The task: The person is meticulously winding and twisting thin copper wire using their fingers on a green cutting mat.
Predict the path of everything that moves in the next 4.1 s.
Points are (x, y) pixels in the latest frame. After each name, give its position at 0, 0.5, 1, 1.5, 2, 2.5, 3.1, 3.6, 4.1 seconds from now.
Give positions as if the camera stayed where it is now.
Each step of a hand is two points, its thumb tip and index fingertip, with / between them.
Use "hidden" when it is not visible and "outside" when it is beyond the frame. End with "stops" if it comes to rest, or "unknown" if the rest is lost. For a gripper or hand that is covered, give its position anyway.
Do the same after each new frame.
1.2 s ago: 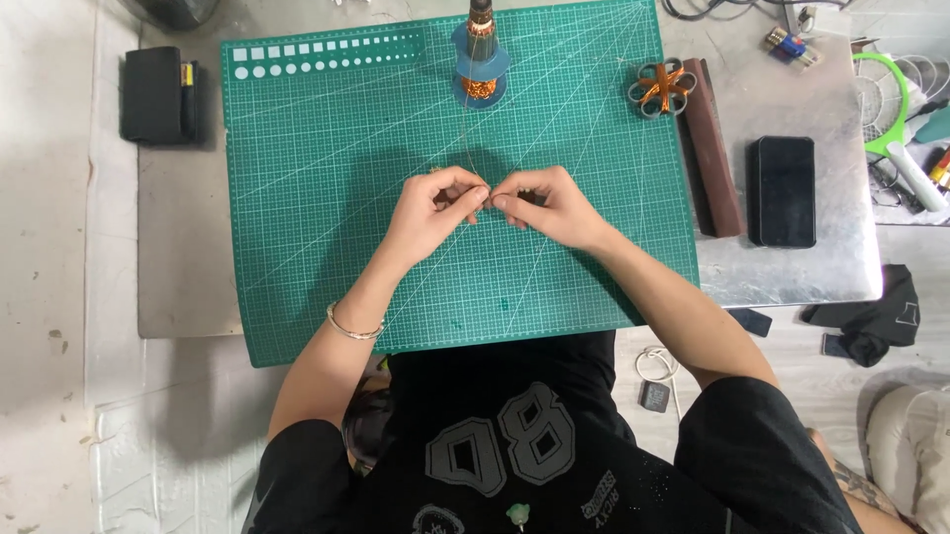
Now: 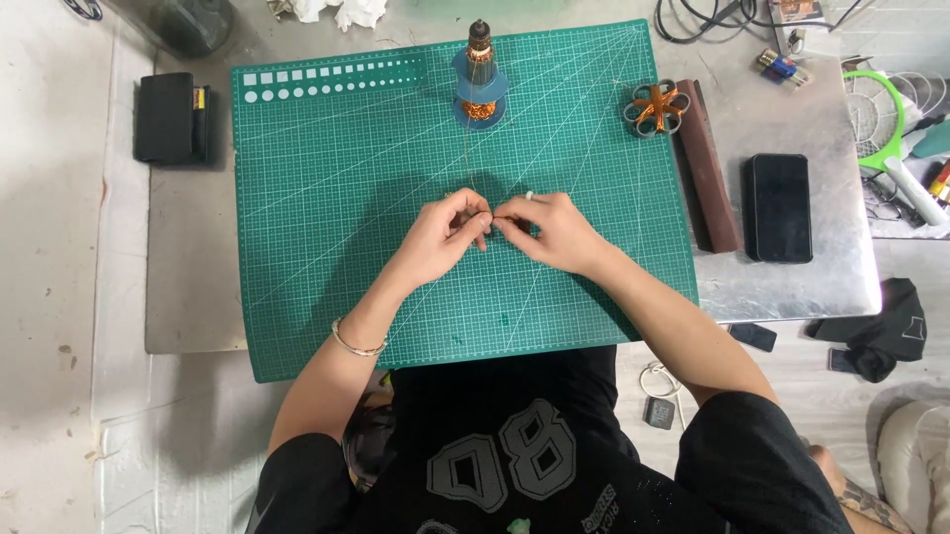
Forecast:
thin copper wire: (491, 218) (490, 218) (490, 211) (484, 200) (485, 173) (472, 186) (482, 197) (491, 206) (495, 208)
left hand: (485, 220)/(493, 220) (485, 221)/(491, 227) (480, 216)/(488, 222) (461, 199)/(469, 207) (435, 179)/(446, 188) (462, 196)/(469, 205) (476, 202)/(480, 209) (485, 210)/(489, 214) (488, 220)/(493, 217)
right hand: (500, 222)/(491, 222) (502, 217)/(489, 218) (504, 211)/(491, 210) (511, 201)/(495, 203) (549, 177)/(533, 178) (579, 143)/(573, 151) (525, 178)/(517, 179) (498, 212)/(489, 208) (504, 209)/(497, 204)

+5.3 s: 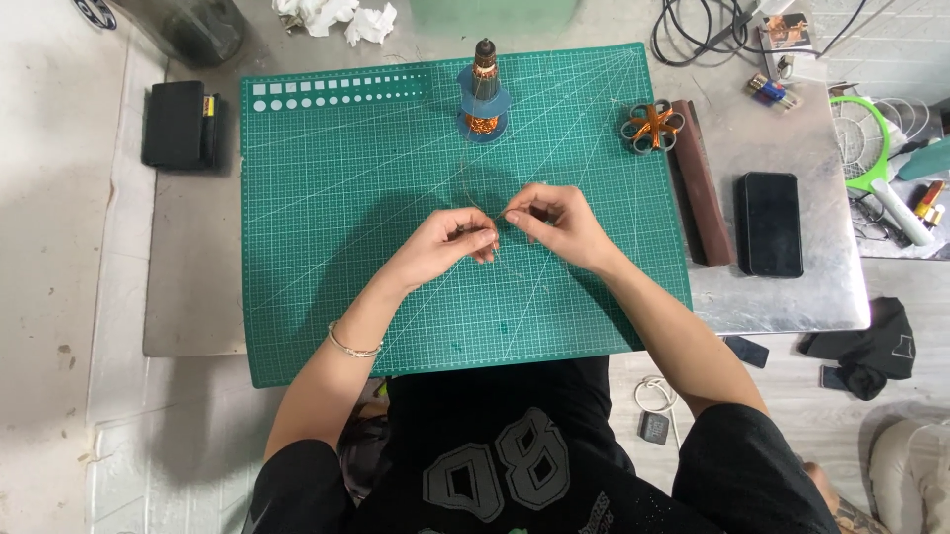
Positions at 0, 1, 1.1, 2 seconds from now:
left hand: (493, 236)/(500, 240) (499, 233)/(502, 226) (497, 235)/(500, 228) (491, 226)/(489, 218)
right hand: (510, 219)/(502, 214) (501, 229)/(497, 224) (499, 232)/(494, 227) (497, 234)/(489, 237)

